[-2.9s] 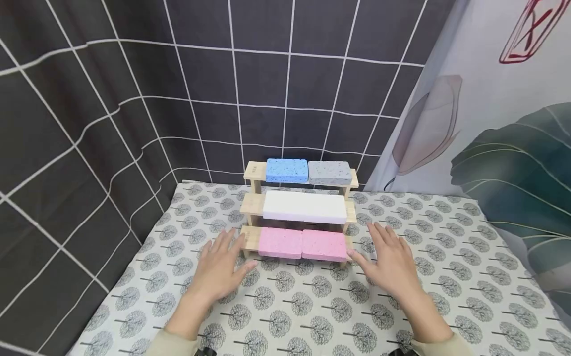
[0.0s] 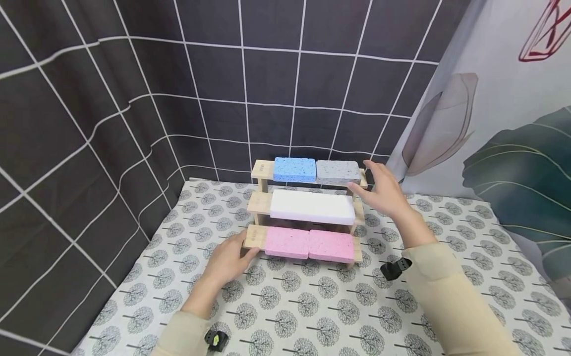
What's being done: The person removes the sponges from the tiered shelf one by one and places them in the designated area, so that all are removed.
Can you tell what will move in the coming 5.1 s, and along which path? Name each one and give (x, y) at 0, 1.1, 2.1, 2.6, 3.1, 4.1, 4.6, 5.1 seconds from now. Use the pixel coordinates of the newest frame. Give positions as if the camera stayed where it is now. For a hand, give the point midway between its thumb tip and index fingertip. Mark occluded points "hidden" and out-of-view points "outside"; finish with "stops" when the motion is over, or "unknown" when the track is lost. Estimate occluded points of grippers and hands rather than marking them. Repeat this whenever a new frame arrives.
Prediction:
gray speckled sponge: (338, 172) (338, 173) (354, 176) (362, 180) (371, 185) (393, 191) (396, 201) (389, 216)
right hand: (362, 171) (351, 172) (368, 176) (376, 179) (386, 185) (409, 191) (410, 203) (404, 219)

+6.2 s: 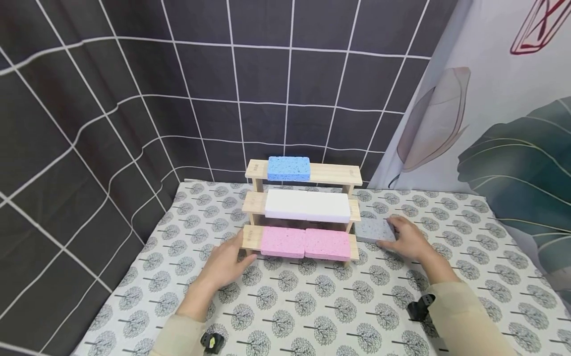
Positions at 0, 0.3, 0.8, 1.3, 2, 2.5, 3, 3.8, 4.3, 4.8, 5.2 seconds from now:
right hand: (387, 231) (388, 224) (387, 196) (365, 184) (346, 176) (337, 175) (328, 172) (315, 168) (310, 166) (306, 164) (302, 165)

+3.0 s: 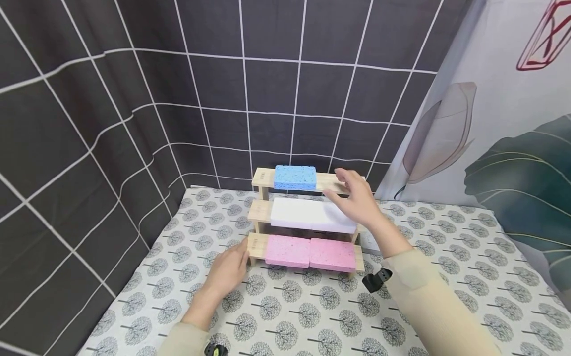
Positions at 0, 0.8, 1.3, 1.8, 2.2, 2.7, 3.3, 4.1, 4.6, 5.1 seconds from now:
blue sponge: (295, 177) (295, 177) (295, 177) (295, 177) (295, 177) (299, 177) (313, 179) (334, 183) (348, 187) (357, 190)
right hand: (334, 181) (322, 177) (316, 175) (312, 173) (308, 173) (311, 173) (326, 177) (348, 181) (362, 185) (372, 189)

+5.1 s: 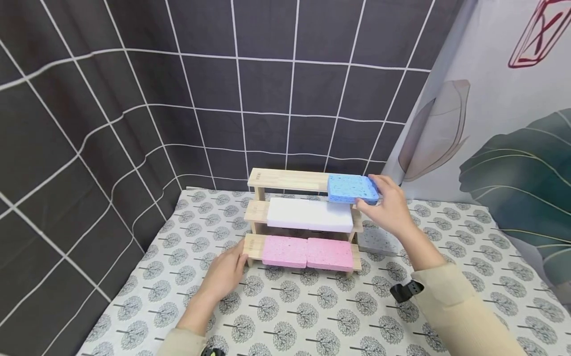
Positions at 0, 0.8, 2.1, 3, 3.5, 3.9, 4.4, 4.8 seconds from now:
blue sponge: (352, 189) (374, 194) (408, 212) (424, 230) (431, 242) stops
right hand: (368, 188) (391, 193) (423, 214) (438, 230) (445, 241) (444, 244) (443, 225) (410, 218)

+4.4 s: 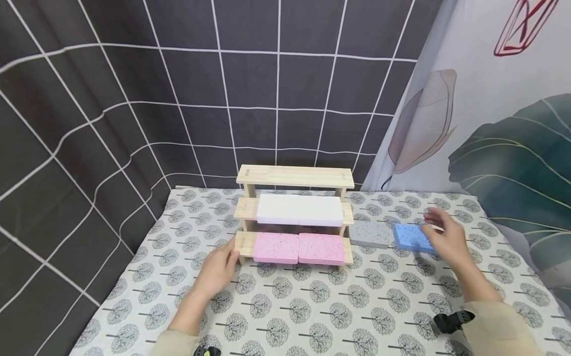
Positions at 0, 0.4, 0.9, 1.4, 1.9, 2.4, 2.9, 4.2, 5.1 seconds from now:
white sponge: (321, 210) (321, 210) (321, 210) (321, 210) (321, 210) (322, 210) (327, 210) (357, 224) (382, 232)
right hand: (432, 216) (400, 211) (369, 207) (352, 206) (342, 204) (334, 210) (338, 212) (371, 227) (398, 236)

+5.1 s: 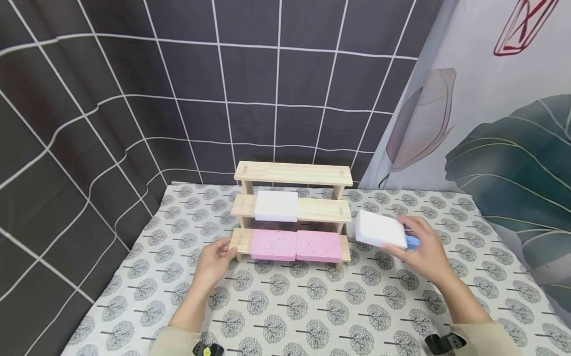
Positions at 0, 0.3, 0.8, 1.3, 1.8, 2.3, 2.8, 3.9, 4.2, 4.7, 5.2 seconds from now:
white sponge: (381, 230) (383, 239) (375, 256) (369, 265) stops
white sponge: (277, 206) (277, 206) (277, 206) (277, 206) (277, 206) (277, 206) (277, 206) (277, 206) (278, 206) (291, 209) (307, 212)
right hand: (396, 234) (398, 243) (386, 258) (381, 244) (358, 223) (339, 213) (321, 207) (292, 203) (293, 205) (306, 209) (322, 212)

